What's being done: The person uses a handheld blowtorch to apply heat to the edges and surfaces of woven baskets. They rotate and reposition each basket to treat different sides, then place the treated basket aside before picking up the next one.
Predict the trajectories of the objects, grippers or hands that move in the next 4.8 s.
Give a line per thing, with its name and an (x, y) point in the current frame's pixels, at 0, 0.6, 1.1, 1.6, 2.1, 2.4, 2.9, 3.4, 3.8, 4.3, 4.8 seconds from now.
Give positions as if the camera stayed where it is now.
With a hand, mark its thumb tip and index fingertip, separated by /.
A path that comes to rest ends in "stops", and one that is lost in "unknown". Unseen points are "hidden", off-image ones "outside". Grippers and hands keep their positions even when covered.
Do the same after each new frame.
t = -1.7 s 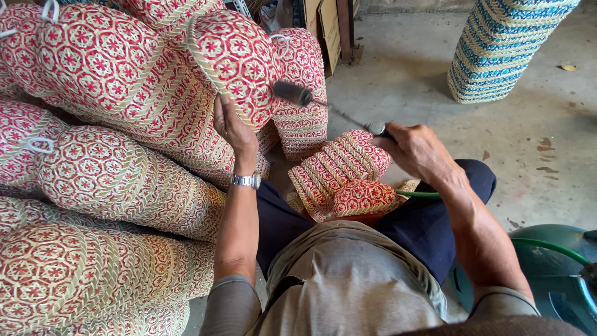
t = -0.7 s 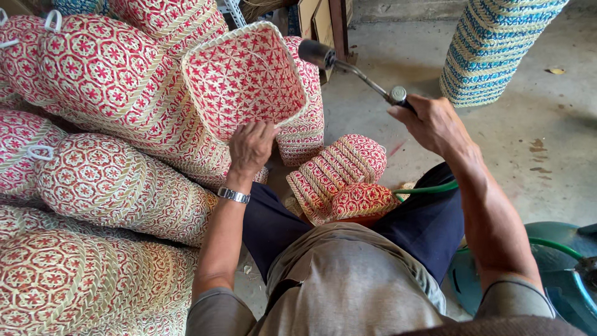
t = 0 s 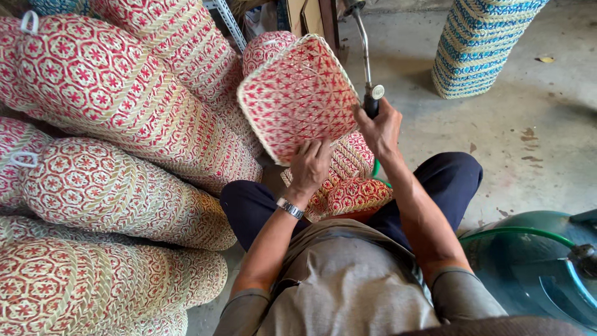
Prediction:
blowtorch with green hose: (367, 58) (365, 74) (309, 140) (309, 142) (304, 154) (315, 148) (302, 150) (334, 122) (328, 125) (303, 139) (352, 115)
red patterned woven basket: (298, 98) (330, 152) (295, 122) (257, 115) (248, 119) (244, 117) (252, 119) (252, 116) (269, 125) (293, 122) (281, 126)
left hand: (338, 148)/(331, 133) (288, 149)/(285, 161) (273, 154)/(267, 141) (256, 158)/(239, 149) (250, 161)/(242, 158) (248, 160)/(243, 159) (254, 163)/(243, 160) (244, 158)/(231, 154) (255, 158)/(249, 152) (268, 150)/(267, 142) (254, 146)/(255, 140)
right hand: (355, 105)/(367, 110) (367, 112)/(387, 112) (334, 161)/(344, 157) (331, 162)/(343, 159) (329, 172)/(339, 167) (341, 170)/(353, 167) (325, 167)/(338, 167) (357, 151)/(371, 152) (350, 150)/(363, 150) (328, 157)/(335, 153) (374, 147)/(381, 147)

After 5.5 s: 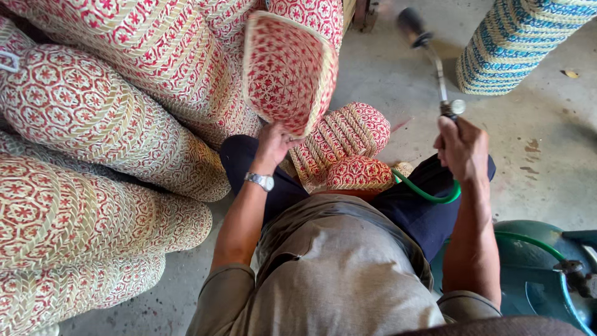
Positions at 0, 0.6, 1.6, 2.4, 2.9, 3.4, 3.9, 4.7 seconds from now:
blowtorch with green hose: (440, 75) (453, 66) (465, 73) (438, 87) (428, 94) (466, 60) (443, 64) (431, 66)
red patterned woven basket: (288, 73) (251, 34) (390, 97) (384, 120) (378, 130) (365, 68) (357, 9) outside
left hand: (277, 119)/(284, 122) (272, 77)/(267, 70) (344, 121)/(323, 91) (342, 127)/(335, 120) (343, 125)/(344, 127) (308, 79)/(310, 77) (286, 20)/(288, 22) outside
right hand: (444, 119)/(438, 139) (449, 107)/(443, 125) (444, 105)/(429, 108) (409, 128)/(418, 117) (405, 136)/(413, 124) (432, 93)/(439, 85) (423, 101)/(425, 97) (414, 99)/(414, 98)

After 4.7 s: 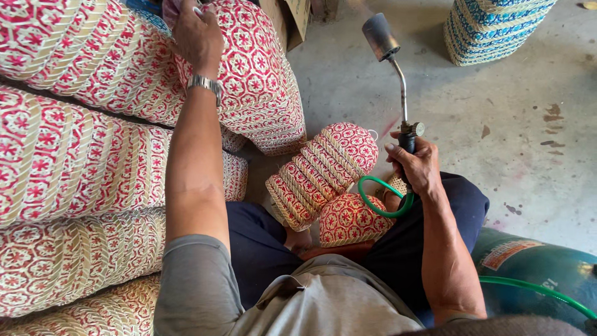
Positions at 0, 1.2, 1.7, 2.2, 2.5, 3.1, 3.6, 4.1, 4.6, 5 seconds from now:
blowtorch with green hose: (404, 97) (390, 84) (404, 75) (402, 76) (405, 93) (422, 114) (437, 117) (464, 111) (461, 108) (404, 116)
red patterned woven basket: (231, 51) (241, 68) (224, 81) stops
red patterned woven basket: (354, 219) (354, 219) (354, 219) (354, 219) (354, 219) (349, 208) (357, 200) (354, 191) (322, 162) (331, 164)
left hand: (205, 8)/(193, 3) (220, 31)/(167, 17) (290, 129)/(292, 112) (312, 158)/(305, 140) (276, 187)/(269, 192) (342, 246)/(326, 203) (347, 226)/(337, 191) (339, 207)/(343, 197) (273, 171)/(271, 157) (287, 194)/(285, 183)
right hand: (389, 146)/(391, 137) (374, 133)/(378, 127) (385, 123)/(387, 118) (388, 125)/(389, 119) (390, 133)/(393, 127) (405, 137)/(407, 132) (419, 139)/(420, 135) (439, 139)/(442, 134) (436, 160)/(440, 150) (382, 168)/(396, 164)

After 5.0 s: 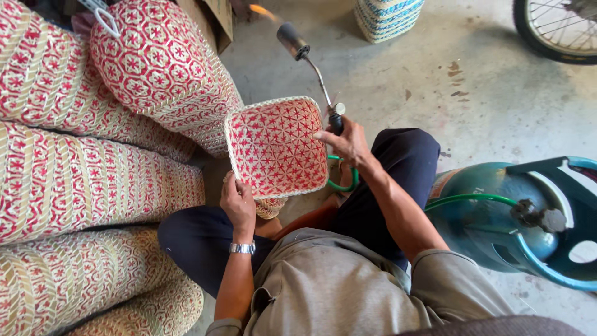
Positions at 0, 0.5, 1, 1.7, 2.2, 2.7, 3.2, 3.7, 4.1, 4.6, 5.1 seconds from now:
blowtorch with green hose: (322, 84) (327, 85) (323, 87) (322, 89) (285, 127) (263, 144) (281, 133) (273, 137) (290, 124) (289, 157) (285, 108)
red patterned woven basket: (277, 147) (283, 149) (284, 148) (292, 153) (235, 126) (249, 128) (244, 144) (245, 140) (232, 138) (207, 141) (220, 137)
left hand: (239, 181)/(235, 171) (254, 193)/(241, 177) (259, 188)/(254, 179) (272, 186)/(276, 180) (244, 173)/(247, 165) (247, 175)/(249, 166) (237, 184)/(240, 177) (237, 182)/(237, 174) (235, 183)/(227, 174) (228, 187)/(217, 179) (248, 183)/(248, 172)
right hand: (316, 134)/(330, 129) (322, 130)/(330, 131) (319, 131)/(329, 137) (320, 132)/(330, 135) (316, 150)/(326, 159) (292, 168)/(303, 169) (308, 155)/(318, 158) (303, 160)/(315, 159) (316, 155)/(331, 155) (318, 178)/(330, 175) (293, 159)/(312, 153)

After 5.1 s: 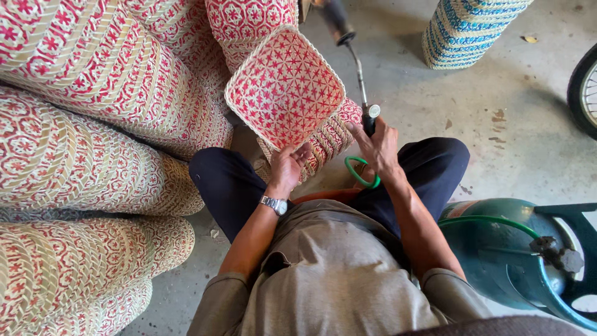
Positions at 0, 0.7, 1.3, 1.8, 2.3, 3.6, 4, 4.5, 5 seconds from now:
blowtorch with green hose: (360, 77) (380, 59) (333, 116) (358, 103) (336, 104) (334, 96) (339, 92) (322, 109) (310, 118)
red patterned woven basket: (285, 89) (328, 138) (267, 110) (249, 102) (282, 95) (250, 73) (239, 69) (269, 66) (280, 71)
left hand: (291, 142)/(293, 133) (294, 148)/(288, 124) (232, 119)/(216, 96) (205, 112)/(194, 93) (249, 117)/(250, 116) (253, 121)/(228, 119) (244, 118)/(225, 114) (257, 115)/(234, 109) (264, 117)/(252, 104)
right hand: (349, 125)/(366, 128) (373, 110)/(384, 111) (369, 140)/(384, 148) (386, 130)/(400, 148) (356, 133)/(369, 137) (349, 134)/(361, 138) (355, 128)/(365, 137) (340, 136)/(352, 140) (339, 143)/(347, 145)

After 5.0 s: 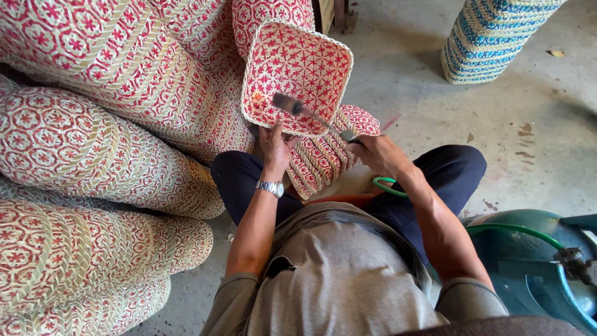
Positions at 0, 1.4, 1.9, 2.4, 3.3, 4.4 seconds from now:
blowtorch with green hose: (323, 121) (360, 100) (372, 94) (369, 96) (356, 114) (364, 103)
red patterned woven basket: (296, 78) (263, 80) (258, 92) (238, 84) (237, 63) (242, 73)
left hand: (279, 120)/(268, 109) (242, 105)/(239, 109) (215, 107)/(216, 114) (187, 113)/(202, 96) (199, 101)/(217, 85) (206, 89)/(214, 111)
right hand: (350, 145)/(358, 148) (390, 134)/(402, 139) (397, 128)/(411, 138) (396, 130)/(407, 139) (383, 142)/(401, 145) (390, 136)/(402, 136)

